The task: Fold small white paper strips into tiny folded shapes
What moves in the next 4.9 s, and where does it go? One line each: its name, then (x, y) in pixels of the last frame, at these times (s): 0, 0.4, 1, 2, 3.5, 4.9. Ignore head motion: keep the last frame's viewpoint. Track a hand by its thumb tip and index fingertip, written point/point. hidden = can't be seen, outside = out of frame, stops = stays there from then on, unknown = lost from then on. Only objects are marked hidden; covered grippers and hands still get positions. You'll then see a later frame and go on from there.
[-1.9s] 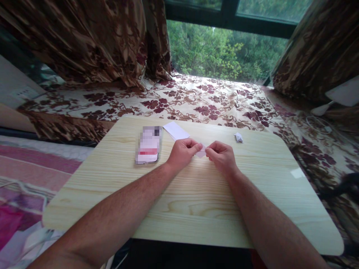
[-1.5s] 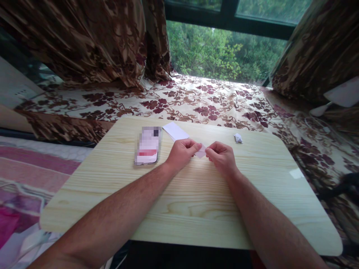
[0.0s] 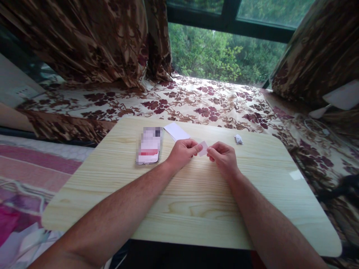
left hand: (204, 146)/(200, 151) (203, 146)/(200, 151) (203, 145)/(199, 151) (204, 146)/(202, 151) (203, 144)/(201, 151) (202, 146)/(202, 138)

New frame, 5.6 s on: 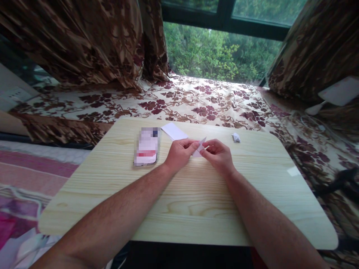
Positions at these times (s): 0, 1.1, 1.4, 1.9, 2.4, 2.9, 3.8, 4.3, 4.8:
left hand: (200, 144)/(202, 143) (198, 150)/(201, 139) (199, 149)/(202, 143) (198, 148)/(200, 146) (201, 148)/(198, 144) stops
right hand: (200, 151)/(204, 147) (209, 144)/(209, 137) (206, 146)/(205, 145) (208, 149)/(207, 148) (208, 147)/(206, 142) (204, 148)/(206, 152) stops

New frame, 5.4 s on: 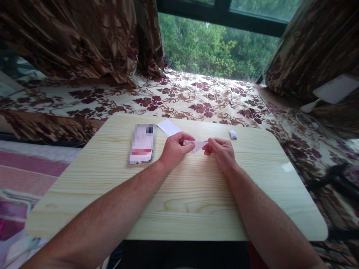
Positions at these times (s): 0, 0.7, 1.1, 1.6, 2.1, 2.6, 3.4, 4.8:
left hand: (196, 145)/(194, 141) (197, 146)/(195, 142) (199, 145)/(196, 145) (197, 143)/(194, 146) (198, 144)/(195, 149) (198, 144)/(194, 140) (196, 143)/(194, 136) (198, 146)/(196, 137)
right hand: (209, 138)/(204, 147) (203, 142)/(201, 151) (201, 145)/(201, 153) (203, 144)/(203, 152) (200, 145)/(201, 152) (206, 140)/(203, 151) (203, 145)/(201, 135) (203, 144)/(201, 138)

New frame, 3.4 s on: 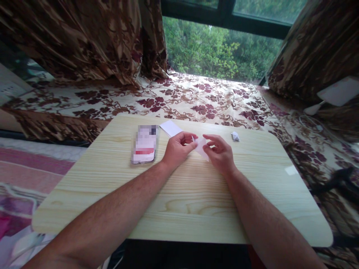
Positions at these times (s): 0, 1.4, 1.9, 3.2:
right hand: (205, 146)/(204, 136) (205, 145)/(203, 139) (196, 153)/(199, 144) (209, 146)/(206, 143)

